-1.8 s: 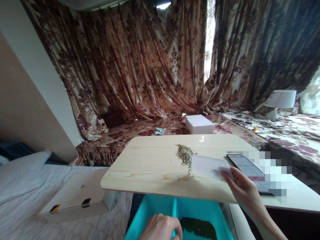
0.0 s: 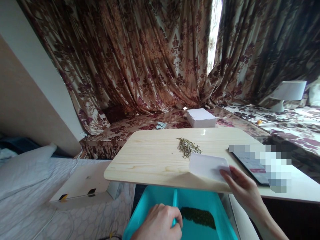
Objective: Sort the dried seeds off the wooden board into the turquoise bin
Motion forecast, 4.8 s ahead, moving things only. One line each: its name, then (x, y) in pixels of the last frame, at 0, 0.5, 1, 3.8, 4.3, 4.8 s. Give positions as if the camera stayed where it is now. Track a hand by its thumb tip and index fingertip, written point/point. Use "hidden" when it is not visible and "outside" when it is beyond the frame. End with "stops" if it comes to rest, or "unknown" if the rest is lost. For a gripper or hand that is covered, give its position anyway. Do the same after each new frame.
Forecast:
translucent white plastic scraper: (209, 167) (207, 162) (204, 165) (215, 154) (214, 156) (218, 158)
turquoise two-compartment bin: (178, 216) (178, 217) (176, 217) (180, 205) (180, 208) (181, 211)
left hand: (171, 227)/(181, 229) (172, 226)/(181, 228) (170, 224)/(179, 226) (183, 229)/(185, 223) (181, 229)/(185, 225) (178, 228)/(186, 229)
right hand: (221, 170)/(221, 167) (217, 166)/(216, 164) (214, 169)/(211, 164) (226, 158)/(225, 155) (225, 159)/(225, 156) (230, 161)/(229, 158)

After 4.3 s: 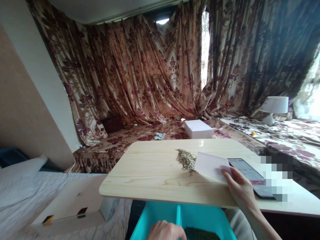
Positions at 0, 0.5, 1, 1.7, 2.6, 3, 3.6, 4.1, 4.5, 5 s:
translucent white plastic scraper: (213, 167) (216, 169) (217, 169) (215, 172) (218, 176) (211, 169) (207, 168) (210, 171) (208, 171) (208, 174)
turquoise two-compartment bin: (181, 226) (182, 229) (183, 229) (182, 229) (179, 228) (179, 229) (178, 231) (178, 232) (178, 233) (178, 234)
right hand: (223, 169)/(222, 167) (228, 172)/(226, 169) (228, 172)/(226, 169) (226, 173)/(225, 170) (229, 181)/(229, 177) (220, 173)/(220, 169) (215, 171)/(215, 168) (220, 175)/(220, 171) (218, 174)/(217, 171) (218, 177)/(218, 173)

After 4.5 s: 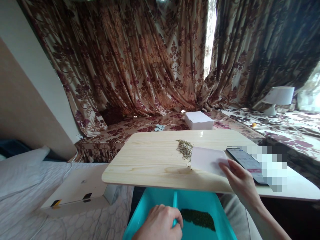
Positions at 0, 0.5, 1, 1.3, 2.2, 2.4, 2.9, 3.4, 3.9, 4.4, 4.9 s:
translucent white plastic scraper: (209, 161) (209, 163) (205, 165) (204, 166) (207, 162) (188, 171) (209, 163) (206, 160) stops
turquoise two-compartment bin: (178, 216) (178, 217) (177, 217) (176, 217) (168, 213) (165, 215) (175, 215) (174, 216) (174, 216) (174, 218) (174, 219)
left hand: (172, 227)/(182, 228) (173, 226)/(183, 228) (172, 226)/(182, 227) (171, 225)/(181, 226) (164, 223)/(173, 223) (160, 222)/(170, 222) (169, 226)/(179, 227) stops
right hand: (219, 163)/(218, 160) (219, 166)/(219, 163) (216, 167)/(215, 162) (215, 168)/(213, 164) (216, 167)/(216, 163) (199, 172)/(197, 170) (219, 165)/(219, 162) (217, 163)/(215, 159) (217, 164)/(216, 160) stops

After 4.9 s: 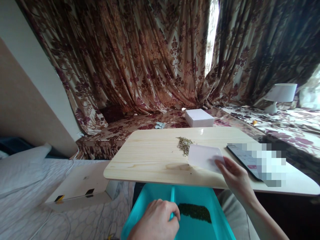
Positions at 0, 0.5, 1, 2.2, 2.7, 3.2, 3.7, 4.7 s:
translucent white plastic scraper: (206, 158) (211, 162) (208, 163) (207, 158) (206, 159) (202, 160) (201, 167) (216, 159)
turquoise two-compartment bin: (175, 213) (174, 214) (173, 209) (172, 207) (173, 210) (171, 210) (170, 208) (180, 207)
left hand: (170, 220)/(180, 222) (170, 218)/(179, 220) (168, 218)/(178, 219) (168, 218)/(177, 218) (167, 219)/(177, 219) (165, 219)/(175, 219) (163, 219)/(174, 219) (177, 224)/(187, 228)
right hand: (215, 161)/(215, 158) (222, 166)/(221, 162) (219, 166)/(218, 163) (216, 162)/(215, 159) (215, 163)/(214, 160) (212, 162)/(211, 160) (212, 169)/(210, 166) (228, 160)/(227, 157)

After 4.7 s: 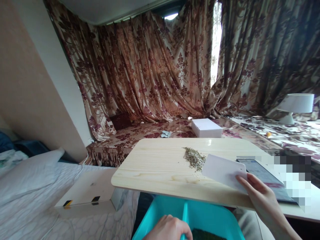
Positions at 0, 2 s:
turquoise two-compartment bin: (186, 223) (214, 230)
right hand: (236, 174)/(235, 171) (239, 184)/(243, 183)

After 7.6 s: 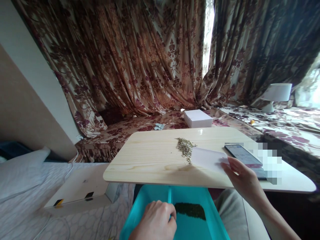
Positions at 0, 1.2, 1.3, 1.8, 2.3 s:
turquoise two-compartment bin: (172, 213) (171, 213) (172, 214) (171, 210) (172, 205)

